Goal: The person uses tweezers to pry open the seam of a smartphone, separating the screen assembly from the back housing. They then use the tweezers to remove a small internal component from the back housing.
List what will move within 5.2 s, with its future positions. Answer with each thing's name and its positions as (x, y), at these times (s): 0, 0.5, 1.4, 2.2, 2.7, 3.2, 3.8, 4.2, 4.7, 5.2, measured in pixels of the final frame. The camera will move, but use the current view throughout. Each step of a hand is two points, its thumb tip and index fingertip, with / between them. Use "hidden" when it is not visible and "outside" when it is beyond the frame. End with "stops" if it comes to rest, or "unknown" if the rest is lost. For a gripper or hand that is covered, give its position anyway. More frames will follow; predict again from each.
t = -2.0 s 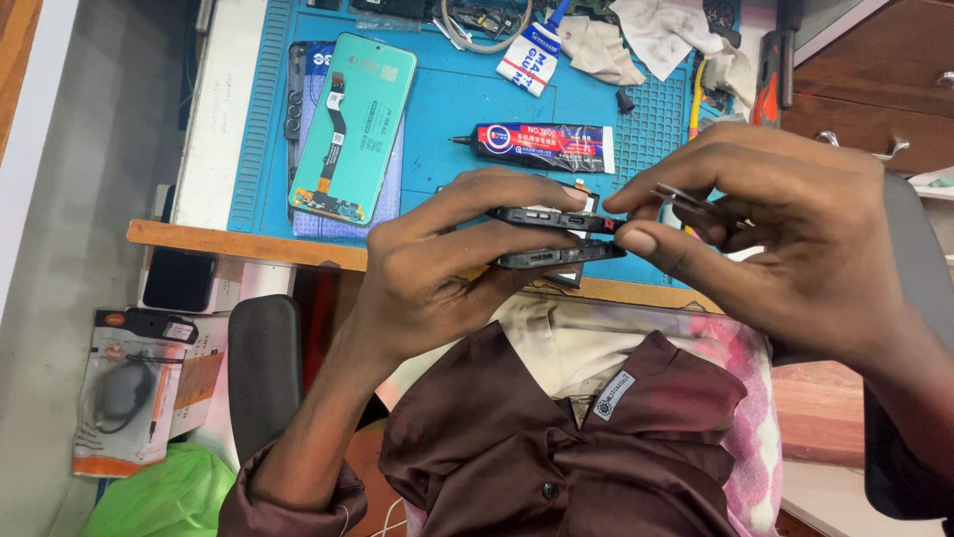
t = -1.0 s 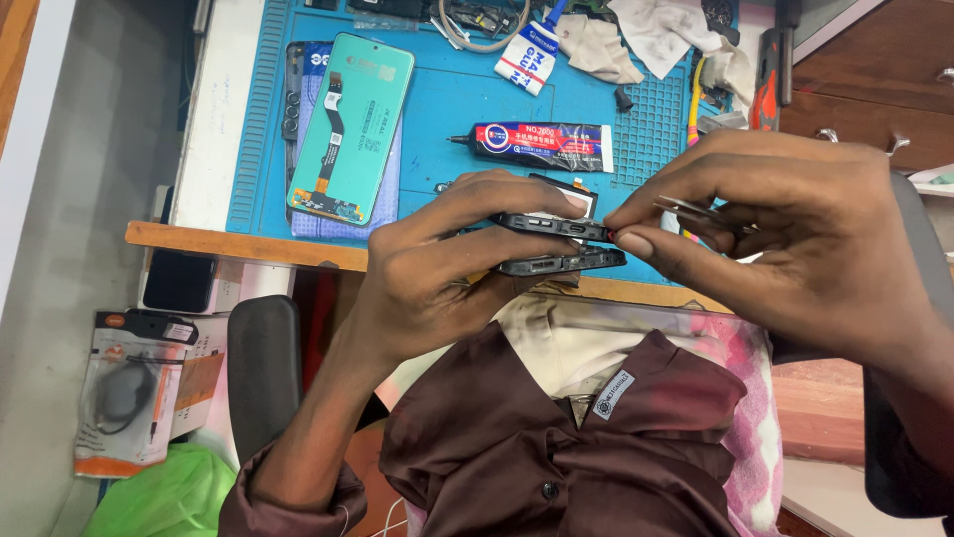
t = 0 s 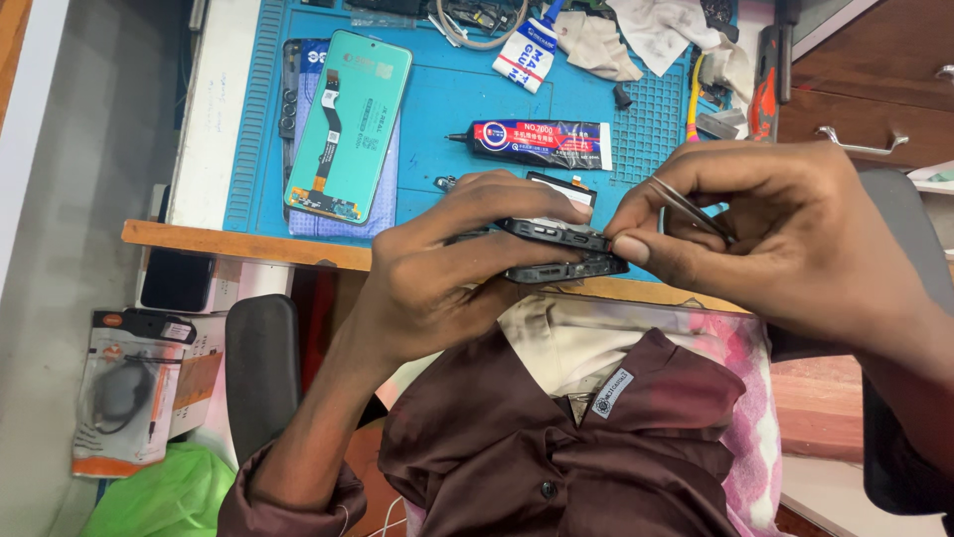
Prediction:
phone chassis with circuit board and orange flex cable: (555, 234) (560, 238) (559, 238) (565, 242) (561, 237) (544, 227) (522, 212) (534, 208) (534, 209) (519, 202)
bare gray phone frame with black rim: (565, 270) (569, 273) (563, 271) (576, 277) (566, 269) (560, 266) (544, 246) (538, 241) (546, 243) (537, 236)
metal tweezers: (693, 210) (681, 201) (669, 201) (683, 193) (682, 184) (682, 171) (660, 153) (683, 168) (664, 200) (664, 244)
left hand: (543, 279)/(561, 249) (541, 281)/(566, 257) (551, 278)/(564, 252) (550, 279)/(569, 257) (553, 278)/(568, 248) (554, 279)/(569, 248) (547, 262)/(555, 231) (544, 258)/(551, 227) (543, 262)/(550, 227) (541, 254)/(547, 222)
right hand: (632, 250)/(626, 234) (647, 258)/(623, 244) (635, 234)/(612, 234) (645, 266)/(629, 239) (633, 240)/(603, 219) (612, 233)/(606, 205) (594, 223)/(586, 192) (609, 223)/(602, 172) (640, 173)/(613, 180) (633, 170)/(603, 200)

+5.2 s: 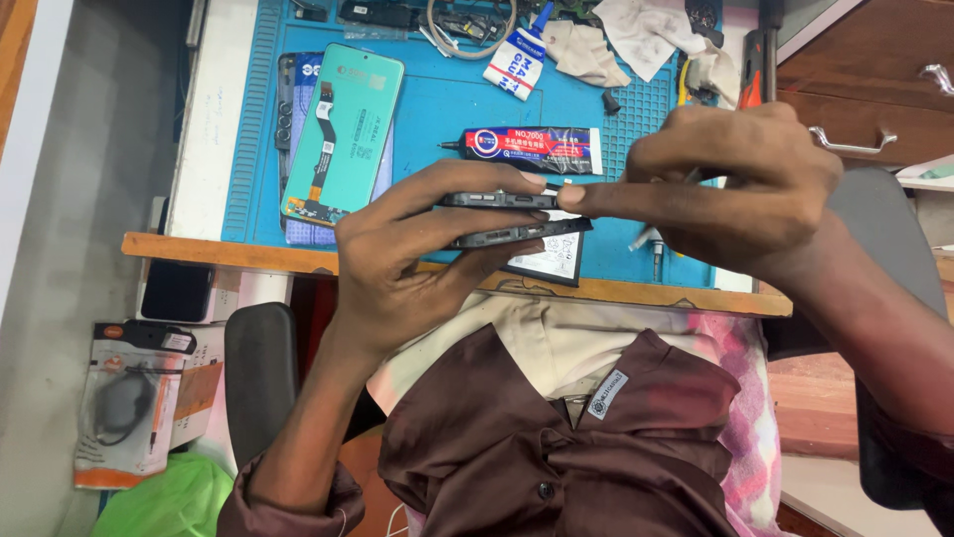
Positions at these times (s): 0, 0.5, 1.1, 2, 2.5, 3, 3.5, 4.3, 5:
phone chassis with circuit board and orange flex cable: (504, 200) (509, 196) (495, 194) (488, 173) (476, 185) (476, 165) (475, 164) (505, 181) (520, 206)
bare gray phone frame with black rim: (522, 233) (515, 227) (508, 227) (488, 209) (483, 220) (477, 201) (481, 201) (504, 233) (526, 248)
metal tweezers: (644, 237) (645, 205) (666, 173) (633, 189) (624, 190) (654, 186) (663, 264) stops
left hand: (527, 250)/(531, 219) (518, 242)/(521, 214) (517, 241)/(519, 214) (503, 219)/(498, 192) (503, 234)/(502, 205) (496, 212)/(490, 180) (507, 215)/(500, 185) (528, 262)/(521, 201) (523, 268)/(526, 228)
right hand: (614, 167)/(584, 196) (604, 165)/(603, 156) (596, 187)/(569, 209) (571, 198)/(579, 142) (598, 157)/(554, 178) (573, 168)/(562, 125) (548, 234)/(573, 172) (559, 234)/(581, 203) (580, 229)/(604, 207)

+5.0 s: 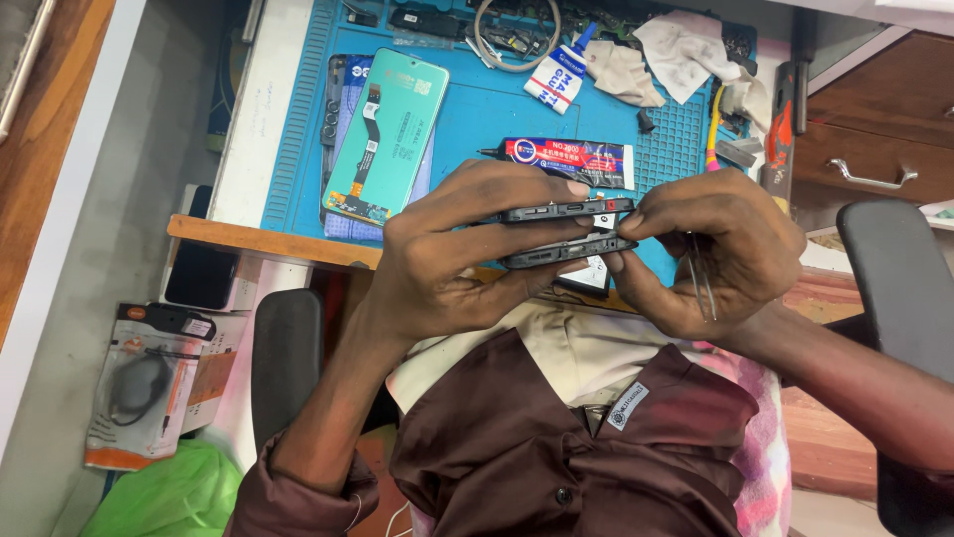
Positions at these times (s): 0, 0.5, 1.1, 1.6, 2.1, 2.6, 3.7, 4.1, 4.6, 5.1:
phone chassis with circuit board and orange flex cable: (566, 210) (566, 223) (564, 229) (564, 230) (563, 225) (563, 223) (525, 161) (508, 149) (469, 162) (471, 218)
bare gray phone frame with black rim: (566, 252) (569, 268) (571, 271) (570, 271) (563, 268) (561, 264) (635, 194) (663, 193) (679, 191) (688, 212)
metal tweezers: (701, 277) (699, 289) (701, 294) (702, 295) (702, 290) (702, 288) (755, 122) (783, 110) (667, 237) hidden
left hand: (562, 271)/(573, 231) (570, 286)/(566, 246) (568, 295)/(566, 258) (570, 293)/(566, 259) (569, 288)/(561, 254) (571, 285)/(565, 248) (545, 217)/(575, 168) (504, 192)/(565, 139) (479, 157)/(359, 44) (409, 129)/(409, 34)
right hand: (618, 238)/(646, 217) (616, 253)/(649, 233) (615, 255)/(649, 234) (612, 258)/(646, 237) (609, 259)/(645, 223) (612, 258)/(648, 220) (707, 152)/(733, 122) (718, 165)/(744, 100) (710, 153)/(722, 95) (701, 166)/(705, 110)

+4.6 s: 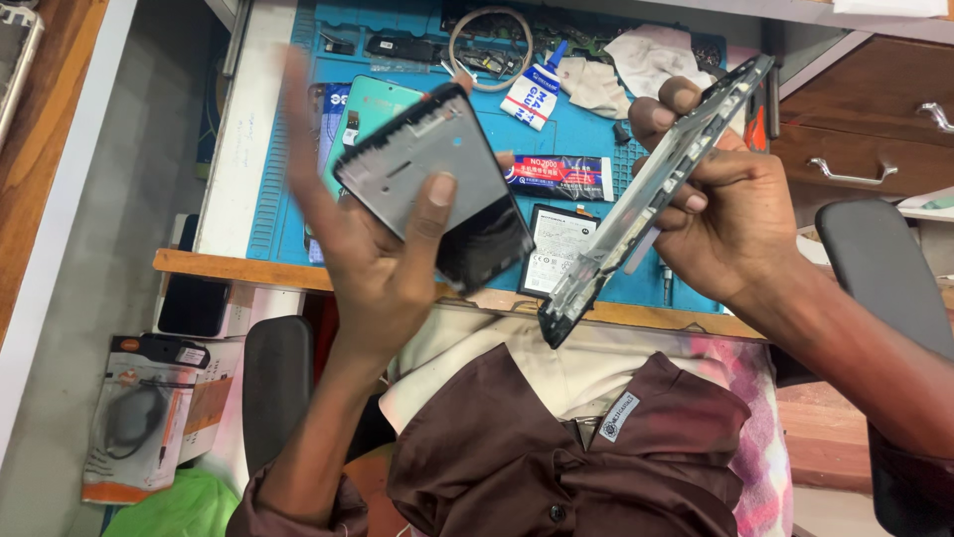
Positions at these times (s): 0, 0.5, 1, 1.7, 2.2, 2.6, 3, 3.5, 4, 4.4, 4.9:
phone chassis with circuit board and orange flex cable: (435, 188) (448, 239) (520, 311) (523, 314) (492, 303) (451, 285) (489, 325) (499, 327) (469, 272) (440, 258) (446, 249)
bare gray phone frame with black rim: (653, 201) (661, 221) (635, 290) (620, 302) (648, 280) (671, 298) (634, 329) (630, 345) (676, 217) (681, 173) (632, 241)
metal tweezers: (644, 246) hidden hidden hidden hidden (754, 135) (715, 203) (704, 205) (760, 138) (739, 169) (717, 202)
left hand: (447, 181)/(317, 86) (379, 158)/(378, 66) (493, 223)/(487, 174) (494, 213)/(517, 190) (504, 236)/(519, 180) (409, 169)/(526, 148) (463, 216)/(516, 144) (475, 209)/(556, 168) (403, 203)/(471, 151) (339, 192)/(410, 172) (333, 189)/(433, 194)
right hand: (679, 163)/(686, 107) (669, 177)/(671, 122) (626, 213)/(609, 181) (620, 220)/(597, 195) (655, 152)/(655, 174) (661, 180)/(709, 203) (638, 215)/(688, 231) (634, 218)/(684, 237) (725, 108)/(736, 117) (693, 131)/(692, 137) (609, 174)/(611, 185)

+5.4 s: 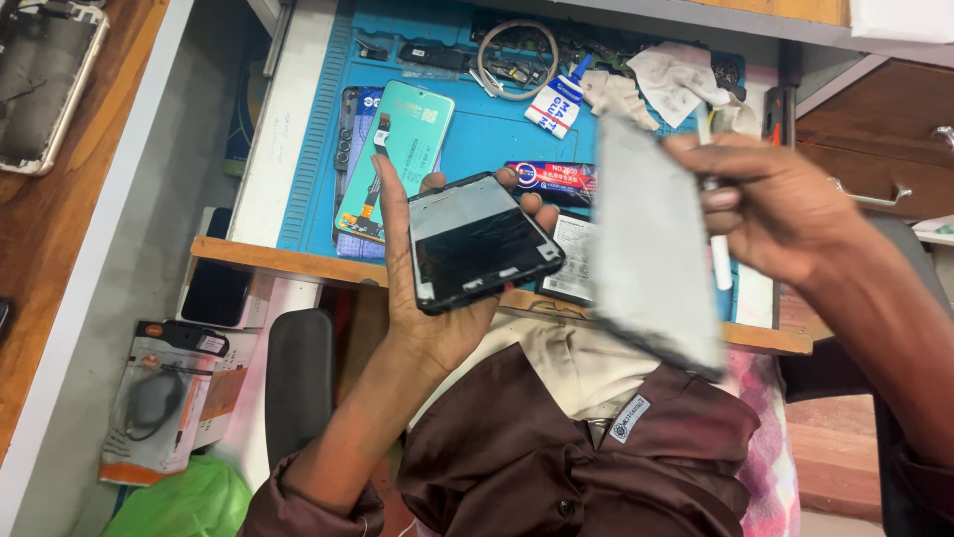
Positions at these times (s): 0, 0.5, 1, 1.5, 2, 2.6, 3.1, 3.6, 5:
phone chassis with circuit board and orange flex cable: (480, 240) (516, 210) (466, 205) (525, 318) (580, 335) (580, 336) (570, 334) (571, 330) (576, 336)
bare gray phone frame with black rim: (656, 245) (875, 134) (728, 298) (698, 338) (688, 323) (696, 318) (679, 322) (682, 316) (691, 329)
metal tweezers: (717, 239) (757, 260) (651, 396) hidden hidden hidden hidden hidden hidden
left hand: (373, 163)/(449, 174) (386, 180)/(481, 156) (425, 173)/(423, 136) (553, 264)/(548, 170) (619, 303)/(598, 196) (625, 299)/(605, 197) (613, 293)/(595, 194) (608, 285)/(591, 192) (621, 303)/(601, 209)
right hand: (679, 143)/(693, 157) (817, 99)/(763, 127) (672, 231)/(620, 298) (646, 291)/(600, 284) (663, 299)/(634, 311) (663, 306)/(632, 324) (656, 308)/(621, 329) (657, 312)/(621, 338) (655, 306)/(617, 343)

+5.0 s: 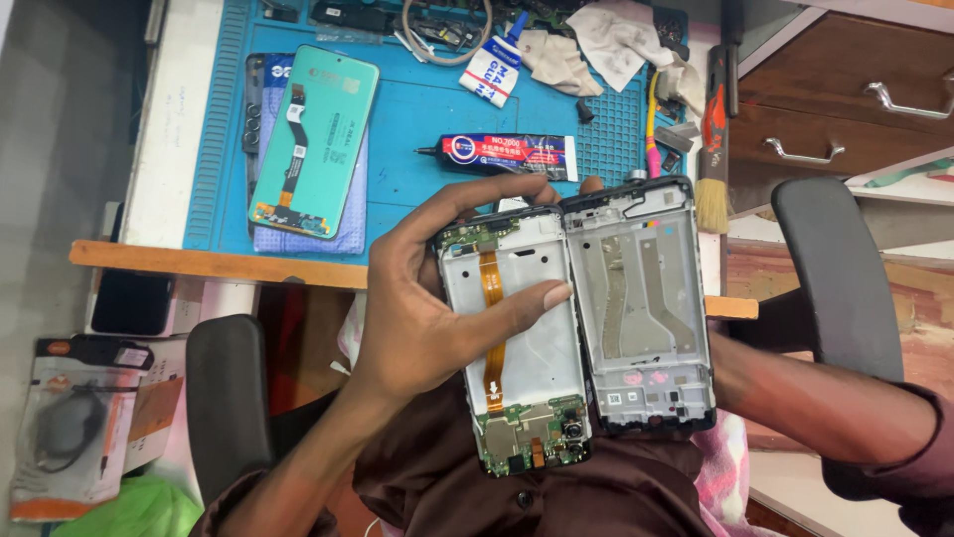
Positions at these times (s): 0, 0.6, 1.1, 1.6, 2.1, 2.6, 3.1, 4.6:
phone chassis with circuit board and orange flex cable: (513, 340) (512, 342) (515, 360) (511, 367) (484, 333) (424, 280) (434, 252) (417, 202)
bare gray phone frame with black rim: (638, 307) (637, 311) (634, 338) (660, 355) (625, 291) (641, 236) (600, 290) (516, 311)
metal tweezers: hidden hidden hidden hidden (619, 201) (695, 139) (650, 184) (582, 251)
left hand: (559, 299)/(532, 192) (556, 299)/(528, 188) (561, 296)/(554, 221) (547, 274)/(552, 247) (492, 232)/(492, 212) (428, 182)/(412, 160) (456, 167)/(429, 152) (484, 248)/(516, 192)
right hand: (601, 286)/(565, 327) (615, 285)/(578, 329) (602, 275)/(562, 326) (609, 214)/(553, 259) (609, 234)/(570, 224) (666, 170)/(632, 159) (631, 211)/(584, 206) (588, 253)/(559, 228)

